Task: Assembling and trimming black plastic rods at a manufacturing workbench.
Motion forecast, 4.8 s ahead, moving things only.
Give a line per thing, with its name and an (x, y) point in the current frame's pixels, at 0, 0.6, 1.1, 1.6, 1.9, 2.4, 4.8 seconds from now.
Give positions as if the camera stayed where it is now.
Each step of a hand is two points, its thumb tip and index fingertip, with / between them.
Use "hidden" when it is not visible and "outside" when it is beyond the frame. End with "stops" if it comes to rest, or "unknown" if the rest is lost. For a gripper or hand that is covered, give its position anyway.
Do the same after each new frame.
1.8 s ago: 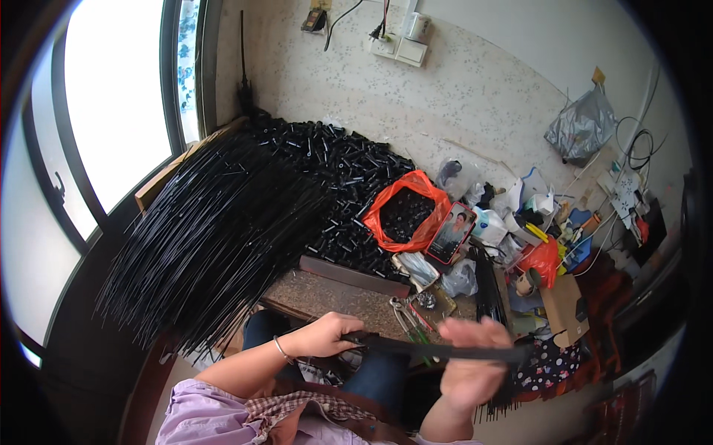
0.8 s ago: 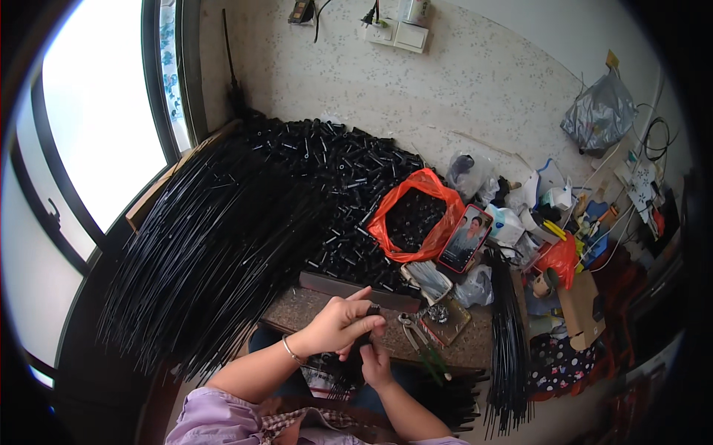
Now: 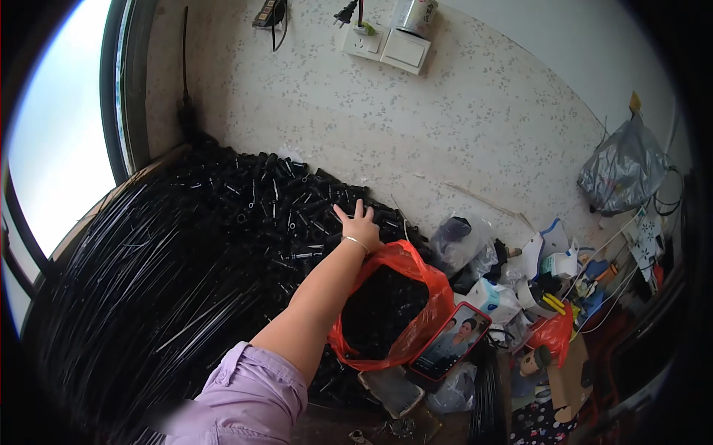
black plastic tubular runner: hidden hidden hidden hidden (281, 355) outside outside
left hand: (375, 242)/(369, 226) (321, 254)/(312, 238) (268, 353)/(271, 328) (279, 384)/(275, 373) (282, 363)/(277, 354) outside outside
right hand: (340, 397)/(341, 385) outside outside outside outside outside outside

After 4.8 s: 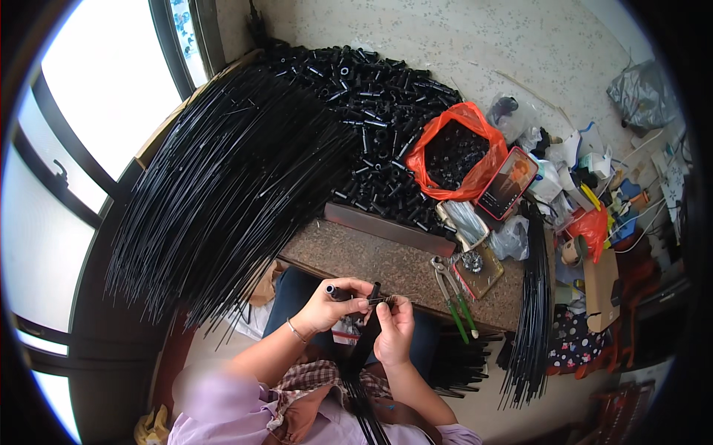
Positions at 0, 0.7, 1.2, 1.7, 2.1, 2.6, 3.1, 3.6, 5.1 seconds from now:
bundle of black umbrella ribs: (355, 362) (356, 360) (356, 365) (355, 367) (352, 370) (353, 373) (347, 375) (353, 372) (343, 372)
black plastic tubular runner: (344, 295) (362, 301) (351, 295) (378, 282) (379, 283) (368, 285) (376, 289) (365, 289) (391, 294)
left hand: (365, 305)/(370, 291) (371, 305)/(373, 291) (359, 314)/(358, 306) (387, 275)/(405, 274) (376, 288)/(377, 282) (375, 293)/(369, 290) (382, 300)/(375, 285) (361, 301)/(368, 288) (368, 323)/(379, 304)
right hand: (381, 305)/(386, 299) (385, 304)/(383, 302) (375, 315)/(358, 312) (376, 312)/(374, 312) (373, 313)/(371, 315) (370, 316)/(367, 317) (375, 316)/(369, 310) (366, 317)/(364, 318) (384, 323)/(375, 305)

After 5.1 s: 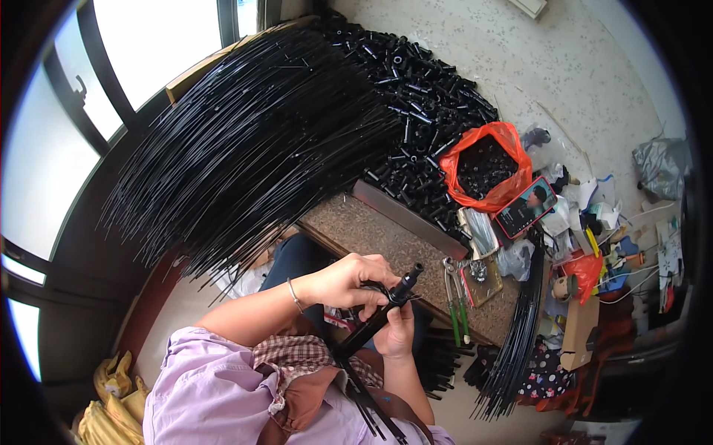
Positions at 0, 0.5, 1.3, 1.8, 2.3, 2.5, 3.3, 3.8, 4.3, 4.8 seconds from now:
bundle of black umbrella ribs: (343, 352) (346, 351) (379, 329) (356, 328) (362, 323) (366, 323) (379, 295) (391, 263) (393, 279) (393, 271)
black plastic tubular runner: (407, 283) (411, 285) (437, 280) (388, 293) (386, 266) (392, 265) (385, 266) (416, 232) (423, 244) (448, 228)
green-handled pincers: (456, 298) (456, 298) (456, 298) (456, 298) (456, 298) (456, 298) (456, 298) (452, 304) (428, 336) (432, 329)
left hand: (380, 306)/(395, 290) (392, 308)/(399, 291) (385, 304)/(408, 271) (382, 324)/(385, 299) (382, 303)/(390, 279) (388, 303)/(395, 290) (412, 300)/(403, 280) (427, 314)/(442, 211) (427, 341)/(448, 235) (428, 339)/(441, 258)
right hand: (394, 310)/(387, 291) (397, 309)/(391, 289) (407, 309)/(410, 299) (375, 314)/(384, 302) (386, 293)/(398, 292) (381, 297)/(396, 295) (434, 324)/(446, 318) (431, 350)/(443, 345) (452, 368)/(438, 375) (429, 364)/(429, 357)

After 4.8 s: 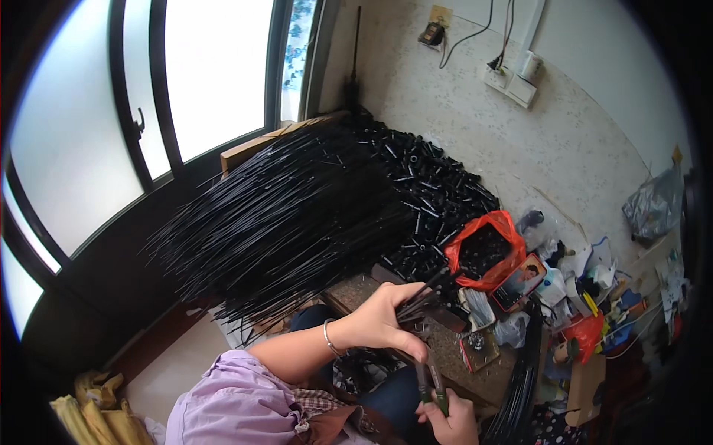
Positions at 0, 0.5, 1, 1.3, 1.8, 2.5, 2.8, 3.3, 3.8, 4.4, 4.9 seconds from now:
bundle of black umbrella ribs: (399, 318) (401, 320) (402, 316) (397, 314) (394, 327) (384, 323) (389, 317) (398, 318) (397, 320) (399, 313) (408, 323)
black plastic tubular runner: (437, 289) (442, 288) (429, 295) (440, 291) (409, 301) (401, 302) (407, 298) (417, 297) (423, 307) (425, 297) (433, 310)
green-handled pincers: (429, 376) (420, 379) (409, 374) (411, 372) (410, 365) (443, 360) (446, 356) (428, 366) (428, 368) (431, 364) (416, 377)
left hand: (422, 363)/(433, 312) (421, 370)/(436, 314) (424, 364)/(435, 312) (429, 351)/(425, 318) (431, 344)/(424, 320) (405, 338)/(404, 321) (412, 330)/(406, 316) (427, 319)/(427, 299) (430, 352)/(430, 312) (431, 355)/(430, 307) (439, 351)/(430, 327)
right hand: (427, 402)/(426, 397) (419, 404)/(415, 397) (399, 403)/(400, 388) (404, 402)/(391, 376) (392, 384)/(399, 378) (438, 398)/(448, 389) (459, 392)/(463, 381) (417, 392)/(429, 374) (408, 387)/(421, 367) (425, 383)/(440, 368) (402, 401)/(393, 383)

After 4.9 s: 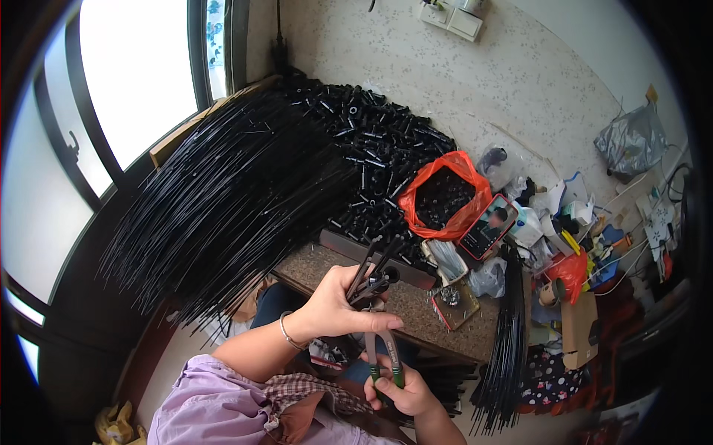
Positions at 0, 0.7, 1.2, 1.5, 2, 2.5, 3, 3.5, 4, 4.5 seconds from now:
bundle of black umbrella ribs: (355, 300) (353, 316) (382, 320) (388, 336) (375, 347) (352, 305) (358, 308) (352, 318) (332, 326) (367, 321)
black plastic tubular runner: (383, 280) (368, 290) (405, 312) (413, 321) (401, 332) (374, 282) (387, 297) (368, 296) (343, 294) hidden
green-handled pincers: (382, 356) (431, 295) (489, 290) (481, 318) (471, 342) (383, 358) (403, 355) (388, 353) (422, 314) (419, 311)
left hand: (398, 329)/(383, 301) (394, 324)/(392, 291) (414, 344)/(419, 305) (428, 361)/(426, 306) (407, 379)/(423, 323) (388, 340)/(385, 303) (397, 326)/(381, 309) (396, 338)/(376, 312) (369, 322)/(355, 314) (230, 231)/(248, 250)
right hand: (374, 383)/(362, 362) (445, 307)/(451, 300) (442, 307)/(451, 306) (413, 339)/(427, 331) (395, 343)/(418, 337) (377, 387)/(368, 371) (405, 379)/(404, 361) (380, 377)/(383, 361) (415, 334)/(431, 327) (455, 354)/(470, 313)

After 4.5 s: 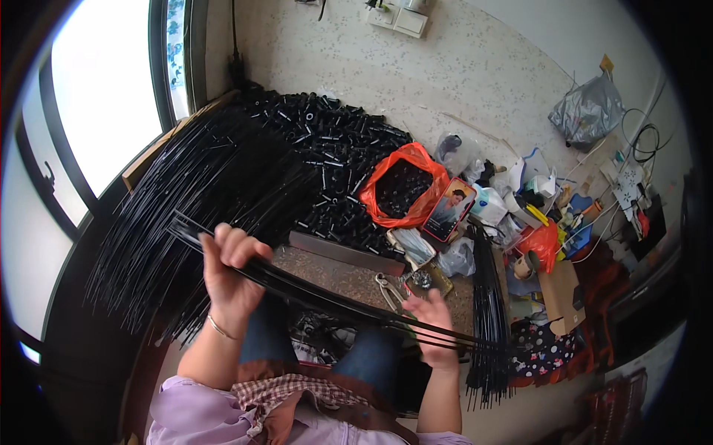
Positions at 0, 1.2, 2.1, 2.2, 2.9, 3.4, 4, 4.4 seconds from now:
bundle of black umbrella ribs: (340, 305) (386, 307) (390, 291) (389, 297) (386, 292) (377, 306) (352, 316) (351, 311)
left hand: (206, 235)/(224, 252) (415, 291)/(407, 279) (399, 198)/(403, 191) (395, 206)/(402, 199) (421, 206)/(423, 199) (400, 187)/(410, 174) (372, 300)/(382, 288) (369, 293)/(376, 282)
right hand: (433, 331)/(442, 292) (429, 281)/(430, 279) (427, 277)/(423, 271) (424, 277)/(421, 271) (416, 282)/(412, 278) (409, 274)/(406, 266) (439, 258)/(445, 250) (439, 258)/(440, 250)

